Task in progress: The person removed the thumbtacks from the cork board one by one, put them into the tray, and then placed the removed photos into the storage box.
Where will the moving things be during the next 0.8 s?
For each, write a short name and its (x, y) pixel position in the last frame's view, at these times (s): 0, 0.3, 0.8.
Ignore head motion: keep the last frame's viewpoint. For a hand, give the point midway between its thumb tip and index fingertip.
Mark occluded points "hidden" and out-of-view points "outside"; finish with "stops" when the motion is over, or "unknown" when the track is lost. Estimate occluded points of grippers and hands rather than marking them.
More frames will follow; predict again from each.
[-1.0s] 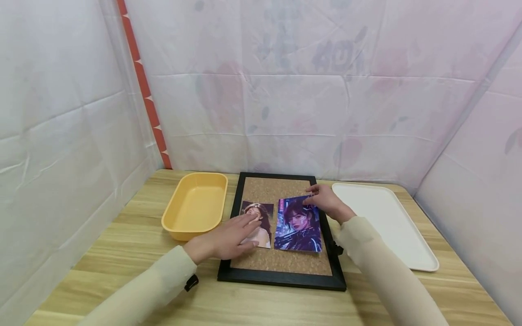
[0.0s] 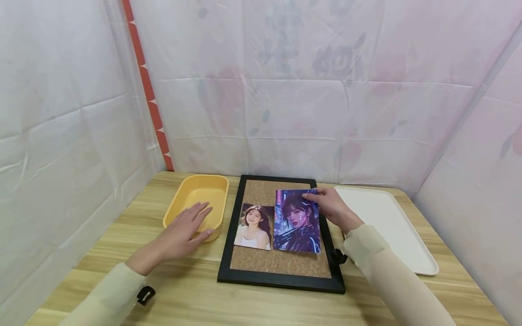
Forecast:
purple cyberpunk portrait photo: (297, 221) (295, 218) (282, 210)
left hand: (215, 221) (202, 218) (187, 217)
right hand: (309, 198) (307, 195) (295, 188)

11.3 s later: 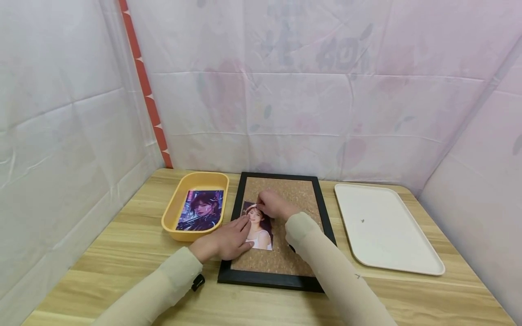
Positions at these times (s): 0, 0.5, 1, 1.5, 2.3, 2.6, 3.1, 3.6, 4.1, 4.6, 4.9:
small metal thumbtack: (257, 205) (257, 204) (258, 204) (262, 203) (277, 202) (286, 200) (303, 203) (318, 208) (332, 214) (344, 219) (347, 222)
right hand: (262, 207) (262, 207) (263, 206) (268, 204) (283, 202) (291, 202) (309, 205) (324, 210) (339, 215) (351, 221) (354, 225)

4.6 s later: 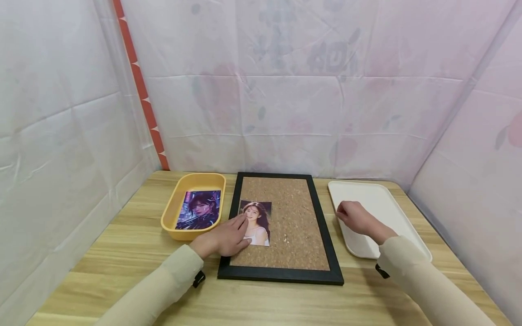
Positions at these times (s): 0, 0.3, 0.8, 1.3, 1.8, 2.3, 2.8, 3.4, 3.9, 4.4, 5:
small metal thumbtack: (337, 215) (340, 217) (341, 217) (346, 220) (352, 223) (353, 224) hidden hidden hidden (352, 221) (352, 221)
right hand: (344, 217) (347, 220) (348, 221) (354, 223) (361, 224) (362, 224) (344, 206) (319, 204) (307, 204) (296, 205) (285, 206)

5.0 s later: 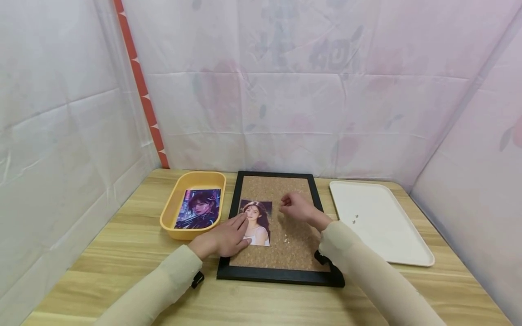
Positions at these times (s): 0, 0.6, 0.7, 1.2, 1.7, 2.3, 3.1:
left hand: (255, 232) (254, 232) (254, 232) (254, 232) (255, 232) (257, 232) (242, 231)
right hand: (286, 206) (279, 205) (278, 206) (273, 215) (275, 218) (276, 218) (277, 214)

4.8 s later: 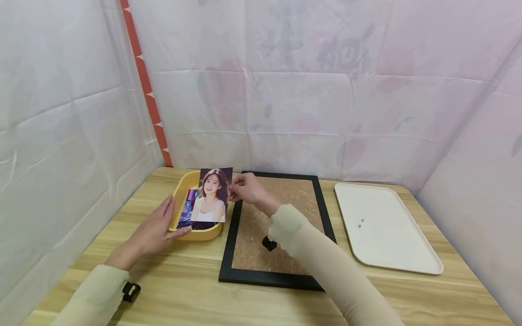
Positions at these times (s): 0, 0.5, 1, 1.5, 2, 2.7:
photo of woman in white top: hidden (197, 203) (195, 206) (196, 207) (195, 208) (196, 213)

